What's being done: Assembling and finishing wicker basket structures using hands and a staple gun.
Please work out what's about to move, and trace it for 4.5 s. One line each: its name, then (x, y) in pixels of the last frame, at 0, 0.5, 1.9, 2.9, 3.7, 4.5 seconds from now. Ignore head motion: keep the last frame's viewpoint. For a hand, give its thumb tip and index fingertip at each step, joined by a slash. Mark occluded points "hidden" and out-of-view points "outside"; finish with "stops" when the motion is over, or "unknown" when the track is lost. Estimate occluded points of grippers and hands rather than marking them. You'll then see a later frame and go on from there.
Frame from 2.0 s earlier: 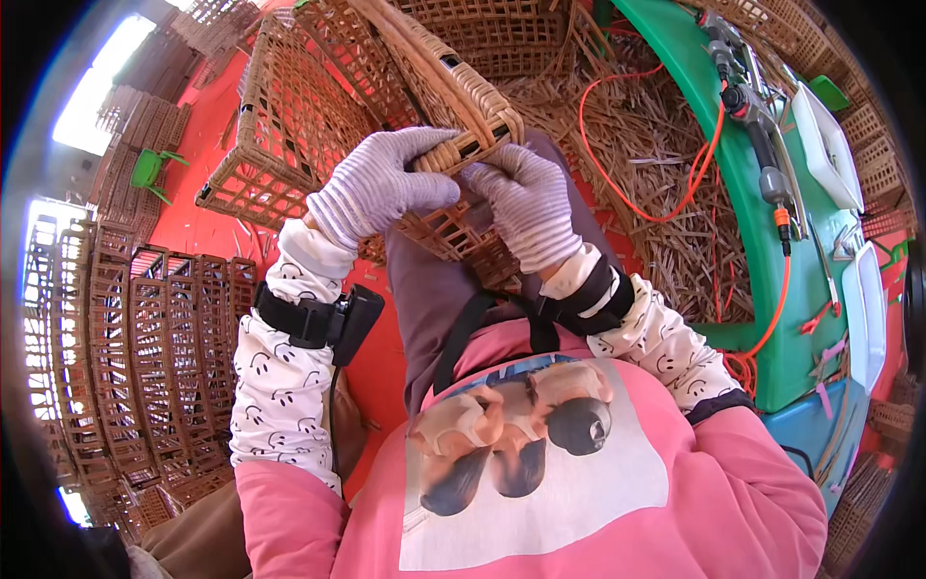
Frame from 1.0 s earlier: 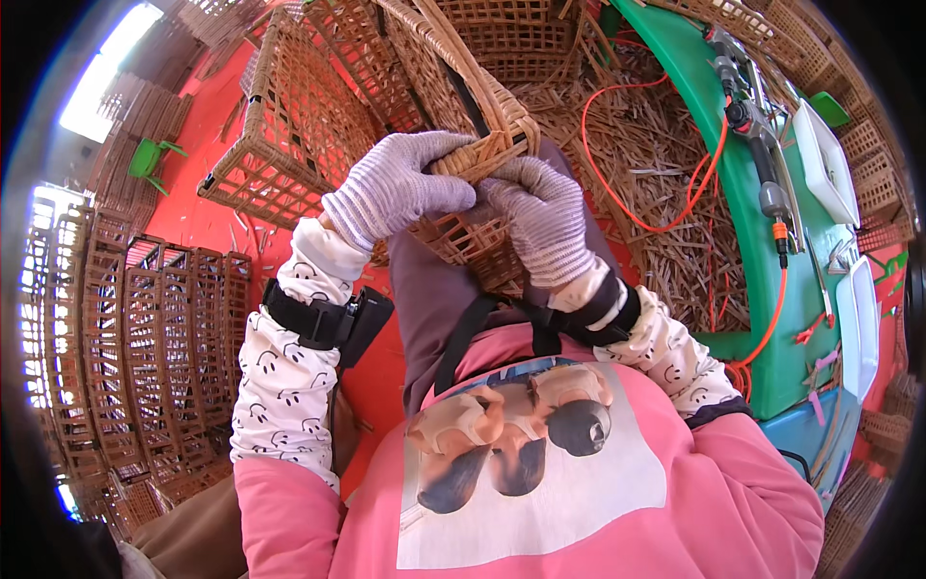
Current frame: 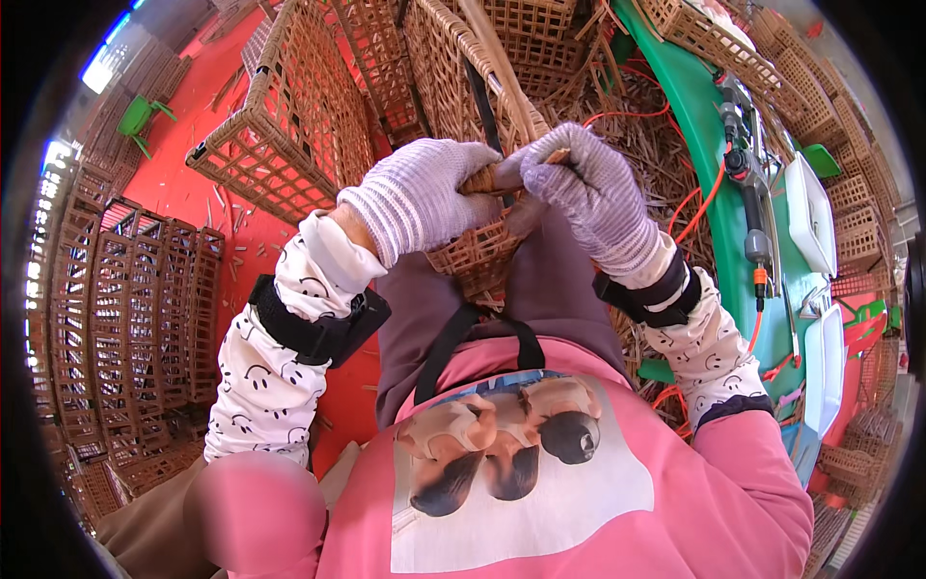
wicker basket frame: (470, 130) (468, 108) (468, 108) (426, 74) (415, 72) (462, 87)
long wicker strip: (503, 72) (505, 84) (500, 77) (461, 68) (458, 48) (485, 40)
left hand: (488, 209)/(491, 172) (508, 198)/(514, 160) (523, 216)/(510, 165) (542, 187)/(531, 175) (542, 144)/(529, 157) (473, 136)/(479, 146)
right hand: (531, 175)/(528, 170) (568, 172)/(561, 174) (558, 173)/(548, 183) (504, 110)/(516, 110) (605, 51)/(599, 49) (782, 215)/(780, 221)

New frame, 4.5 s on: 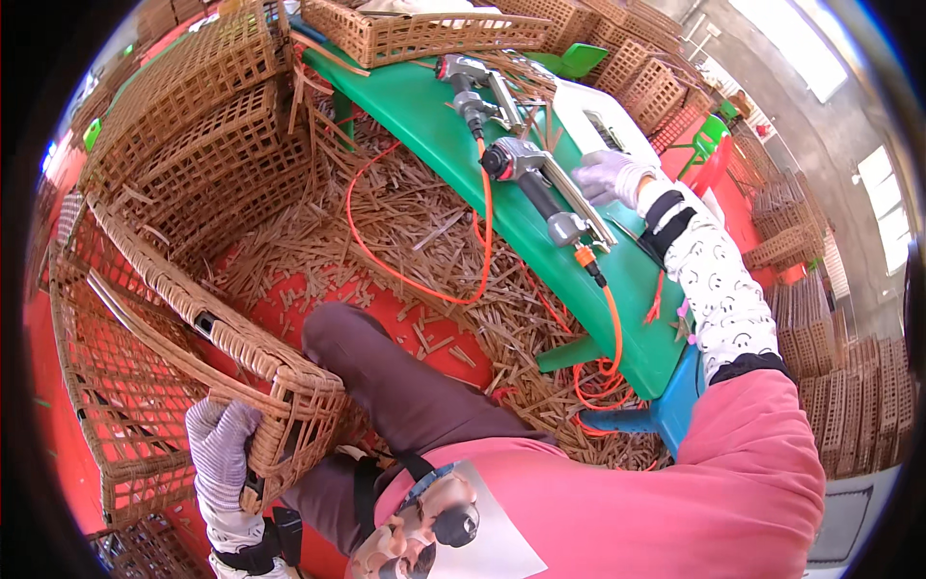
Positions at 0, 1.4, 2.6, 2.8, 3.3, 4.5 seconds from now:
wicker basket frame: (203, 362) (197, 356) (217, 377) (230, 361) (236, 367) (199, 421)
long wicker strip: (174, 347) (186, 296) (169, 467) (197, 426) stops
grey pneumatic staple gun: (538, 185) (376, 311) (571, 199) stops
pink-handled snips: (692, 325) (692, 325) (692, 325) (692, 325) (691, 321) (289, 380)
left hand: (246, 400)/(257, 401) (283, 364)/(297, 365) (292, 471)/(255, 438) (281, 455)/(249, 420) (233, 458)/(207, 415) (235, 437)/(236, 420)
right hand: (574, 170)/(576, 171) (466, 439)/(405, 344) (606, 172)/(598, 178) (674, 284)/(682, 286) (672, 288)/(684, 298) (350, 310)/(308, 275)

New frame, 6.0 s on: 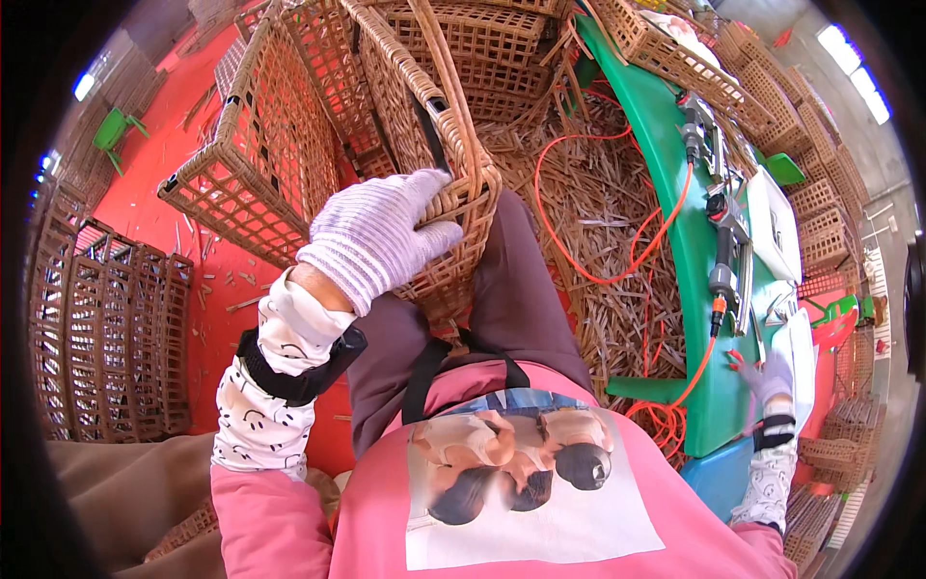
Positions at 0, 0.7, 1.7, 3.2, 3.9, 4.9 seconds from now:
wicker basket frame: (412, 138) (410, 129) (384, 132) (416, 139) (405, 114) (392, 117)
long wicker strip: (451, 87) (459, 65) (365, 66) (459, 224) (490, 216) (492, 241)
left hand: (454, 231)/(435, 180) (472, 221)/(435, 195) (473, 218)/(428, 203) (450, 179)/(452, 174) (473, 211)/(462, 196) (461, 213)/(454, 177)
right hand: (746, 364)/(762, 349) (490, 98)/(489, 155) (376, 60)/(406, 87) (461, 237)/(451, 209) (480, 222)/(480, 236) (519, 250)/(524, 274)

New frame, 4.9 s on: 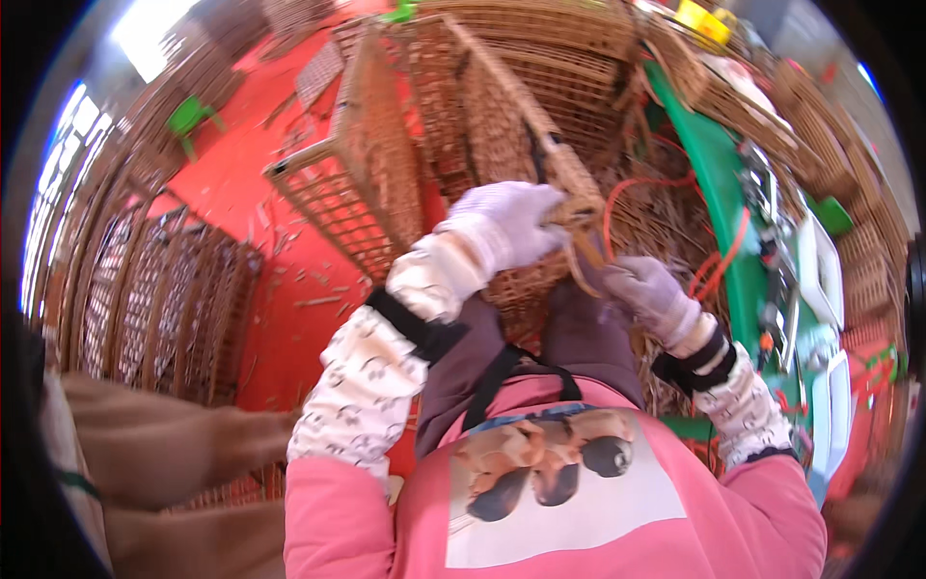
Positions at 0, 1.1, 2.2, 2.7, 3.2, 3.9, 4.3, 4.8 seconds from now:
wicker basket frame: (506, 145) (535, 172) (522, 158) (508, 147) (497, 156) (497, 156) (497, 156) (516, 150)
long wicker strip: (582, 263) (630, 303) (639, 227) (589, 168) (604, 167) stops
left hand: (560, 235)/(555, 204) (517, 252)/(518, 207) (550, 238)/(542, 198) (543, 236)/(527, 191) (383, 219)/(341, 195) (350, 201)/(315, 167) (364, 191)/(340, 161) (540, 243)/(540, 201)
right hand: (606, 272)/(606, 295) (641, 277)/(613, 304) (621, 184)/(610, 200) (561, 154)/(565, 154) (588, 130)/(589, 146) (597, 125)/(595, 145) stops

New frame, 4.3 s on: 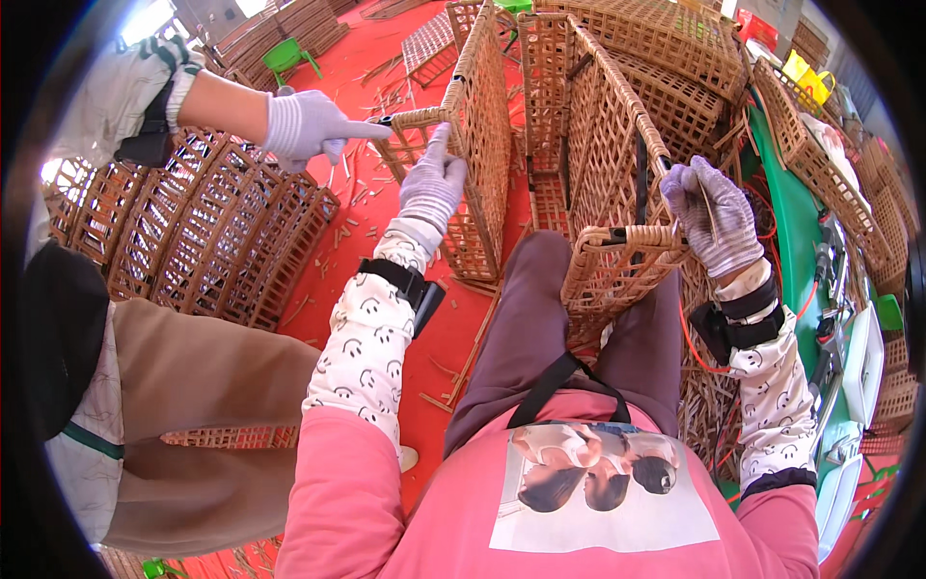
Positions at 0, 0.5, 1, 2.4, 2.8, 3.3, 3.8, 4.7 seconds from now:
wicker basket frame: (605, 166) (620, 165) (631, 163) (640, 179) (637, 179) (639, 179) (640, 174) (638, 169)
long wicker strip: (703, 203) (703, 206) (731, 309) (645, 271) (645, 266) (647, 258) (664, 253) (691, 192)
left hand: (459, 167)/(440, 132) (625, 263)/(632, 221) (646, 259)/(636, 221) (644, 261)/(636, 219) (642, 259)/(636, 219) (651, 261)/(639, 221) (651, 259)/(644, 222) (655, 264)/(641, 238)
right hand: (701, 165)/(696, 182) (705, 166)/(694, 176) (751, 272)/(723, 298) (652, 291)/(645, 271) (650, 282)/(643, 264) (652, 269)/(646, 257) (678, 266)/(697, 246) (673, 233)/(674, 214)

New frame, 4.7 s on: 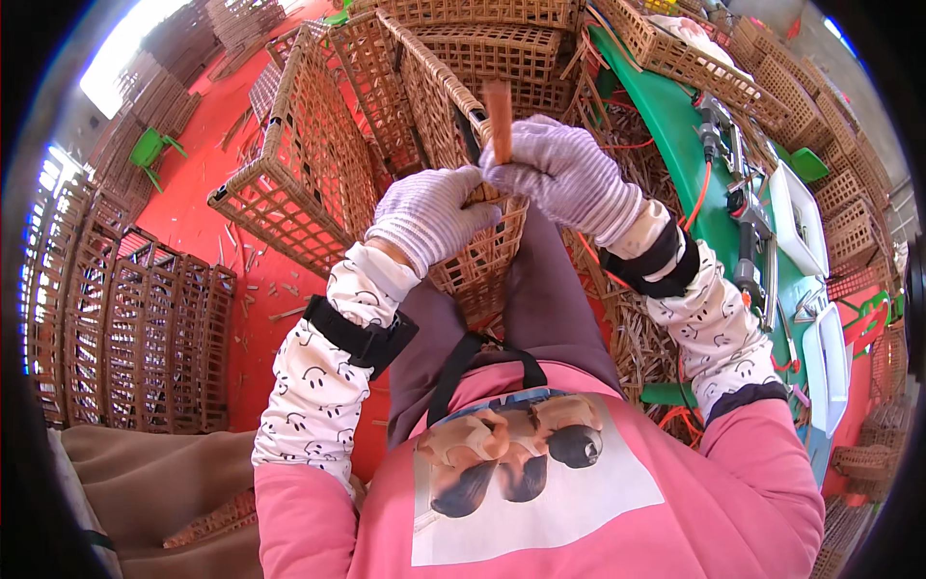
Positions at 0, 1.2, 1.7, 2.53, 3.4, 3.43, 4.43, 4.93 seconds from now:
wicker basket frame: (449, 130) (446, 148) (428, 129) (423, 133) (432, 132) stops
long wicker strip: (499, 127) (469, 125) (482, 123) (483, 128) (496, 127) (492, 126) (464, 113) (486, 129)
left hand: (499, 214)/(480, 195) (446, 230)/(426, 209) (462, 224)/(444, 211) (460, 223)/(437, 208) (500, 302)/(484, 254) (497, 300)/(480, 250) (500, 277)/(481, 215) (514, 274)/(493, 211)
right hand: (495, 176)/(490, 157) (452, 98)/(460, 116) (465, 94)/(482, 115) (466, 94)/(475, 109) (473, 92)/(481, 108) (472, 92)/(480, 108) (456, 95)/(467, 112) (470, 93)/(479, 107)

